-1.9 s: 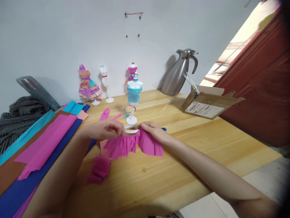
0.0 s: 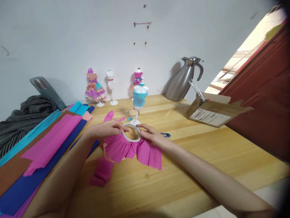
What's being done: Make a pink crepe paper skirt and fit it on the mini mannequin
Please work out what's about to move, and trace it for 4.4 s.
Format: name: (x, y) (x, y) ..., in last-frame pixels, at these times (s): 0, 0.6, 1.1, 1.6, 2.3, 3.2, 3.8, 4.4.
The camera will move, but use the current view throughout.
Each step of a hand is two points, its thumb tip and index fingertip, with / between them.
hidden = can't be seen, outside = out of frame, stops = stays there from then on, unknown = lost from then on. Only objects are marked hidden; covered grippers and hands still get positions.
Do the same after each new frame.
pleated pink crepe paper strip: (134, 150) (130, 143) (132, 144) (132, 149) (133, 141) (128, 144) (131, 142) (133, 142)
white tape roll: (131, 133) (128, 126) (130, 128) (133, 132) (137, 127) (135, 131) (138, 129) (139, 129)
left hand: (118, 134)/(118, 135) (113, 128)/(111, 128) (113, 129)/(112, 129) (114, 132)/(114, 132) (112, 127)/(110, 127) (107, 129)/(104, 130) (103, 126)/(102, 129) (114, 124)/(109, 125)
right hand: (138, 131)/(135, 127) (139, 137)/(139, 133) (145, 126)/(140, 124) (143, 134)/(135, 130) (147, 131)/(140, 131) (142, 136)/(137, 135) (144, 137)/(140, 136) (145, 136)/(141, 136)

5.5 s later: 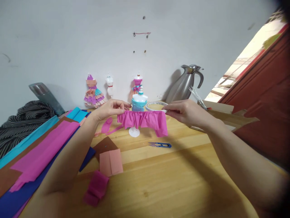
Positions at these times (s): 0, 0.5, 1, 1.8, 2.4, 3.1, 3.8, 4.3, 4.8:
pleated pink crepe paper strip: (143, 120) (142, 118) (142, 128) (132, 150) (133, 147) (130, 153) (123, 157) (124, 156) (126, 171)
white tape roll: (157, 107) (153, 105) (154, 117) (142, 140) (150, 138) (144, 141) (121, 146) (125, 146) (124, 151)
left hand: (126, 112)/(121, 113) (125, 109)/(121, 110) (124, 118)/(119, 119) (106, 144)/(105, 146) (104, 143)/(108, 140) (104, 141)/(103, 139) (95, 144)/(93, 147) (105, 146)/(100, 148) (111, 159)/(104, 162)
right hand: (166, 111)/(161, 113) (163, 109)/(159, 110) (167, 120)/(161, 120) (151, 146)/(147, 146) (151, 146)/(148, 146) (146, 149)/(144, 149) (135, 145)/(131, 146) (140, 143)/(131, 143) (143, 147)/(145, 145)

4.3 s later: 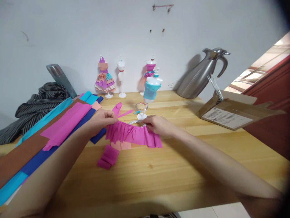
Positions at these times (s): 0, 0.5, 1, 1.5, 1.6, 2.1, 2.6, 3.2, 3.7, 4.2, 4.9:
pleated pink crepe paper strip: (134, 134) (137, 144) (139, 144) (130, 150) (130, 151) (129, 151) (128, 151) (136, 155) (142, 159) (141, 153) (140, 145)
white tape roll: (136, 124) (135, 128) (135, 128) (135, 128) (135, 128) (135, 128) (135, 128) (135, 128) (135, 128) (134, 131) (152, 121)
blue thread snips: (168, 130) (168, 130) (168, 130) (168, 130) (168, 130) (163, 129) (171, 129) (162, 126) (160, 121) (170, 124) (170, 124)
left hand: (118, 123)/(113, 124) (123, 134)/(117, 136) (123, 137)/(116, 139) (122, 139)/(116, 140) (122, 139)/(116, 141) (117, 137)/(111, 141) (114, 136)/(111, 140) (124, 158)/(121, 163) (132, 177)/(129, 182) unknown
right hand: (148, 126)/(139, 125) (151, 130)/(153, 129) (154, 138)/(162, 141) (146, 174)/(142, 171) (151, 177)/(147, 177) (166, 129)/(160, 127) (152, 131)/(145, 129) (165, 128)/(161, 125) (163, 123)/(161, 123) (143, 134)/(138, 136) (159, 130)/(155, 131)

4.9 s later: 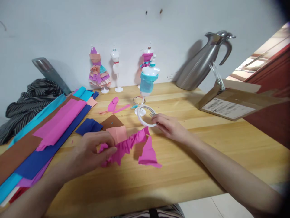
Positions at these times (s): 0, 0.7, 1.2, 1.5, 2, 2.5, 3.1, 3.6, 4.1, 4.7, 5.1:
pleated pink crepe paper strip: (136, 142) (183, 109) (171, 128) (192, 119) (170, 125) (159, 130) (150, 132) (151, 130) (151, 130) (153, 131) (149, 130)
white tape roll: (147, 116) (237, 69) (191, 105) (218, 93) (194, 109) (174, 118) (168, 125) (171, 123) (172, 125) (177, 144) (175, 145)
left hand: (114, 146)/(110, 155) (153, 117)/(153, 123) (151, 132)/(149, 135) (183, 113)/(179, 117) (152, 130)/(151, 131) (134, 139)/(137, 138) (133, 153)/(132, 152) (134, 150)/(132, 152) (130, 151)/(130, 154) (129, 149)/(130, 153) (129, 151)/(130, 156)
right hand: (156, 124)/(152, 126) (230, 92)/(218, 91) (199, 114)/(190, 114) (223, 104)/(215, 103) (201, 118)/(193, 117) (182, 127)/(171, 125) (180, 132)/(171, 133) (179, 132)/(173, 132) (178, 137)/(172, 134) (186, 148)/(176, 143) (194, 149)/(186, 148)

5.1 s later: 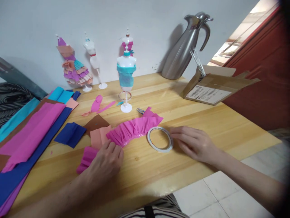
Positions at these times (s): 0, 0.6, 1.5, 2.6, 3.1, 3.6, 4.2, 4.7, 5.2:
pleated pink crepe paper strip: (135, 127) (136, 131) (138, 129) (141, 126) (138, 128) (143, 123) (139, 139) (139, 138) (141, 128)
left hand: (116, 153)/(118, 158) (119, 163)/(122, 168) (123, 162)/(126, 157) (126, 164)/(129, 162) (134, 166)/(129, 159) (135, 167)/(128, 159) (136, 167)/(130, 158) (136, 167)/(129, 156) (136, 172)/(128, 157)
right hand: (178, 141)/(171, 140) (155, 116)/(144, 111) (163, 111)/(159, 110) (153, 119)/(147, 122) (134, 134)/(131, 141) (127, 142)/(123, 149) (122, 140)/(114, 143) (117, 133)/(112, 137) (134, 153)/(128, 157)

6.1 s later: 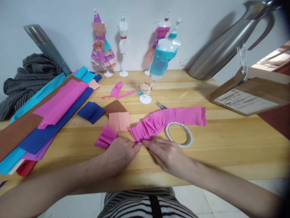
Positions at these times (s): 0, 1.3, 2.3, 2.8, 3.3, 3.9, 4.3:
left hand: (131, 150)/(139, 144) (129, 156)/(139, 146) (131, 153)/(137, 151) (130, 153)/(134, 152) (130, 151)/(136, 149) (111, 115)/(106, 121) (104, 132)/(109, 134)
right hand: (153, 149)/(141, 143) (154, 156)/(141, 149) (154, 156)/(145, 147) (150, 154)/(144, 148) (161, 159)/(148, 152) (138, 166)/(134, 170) (136, 174)/(138, 177)

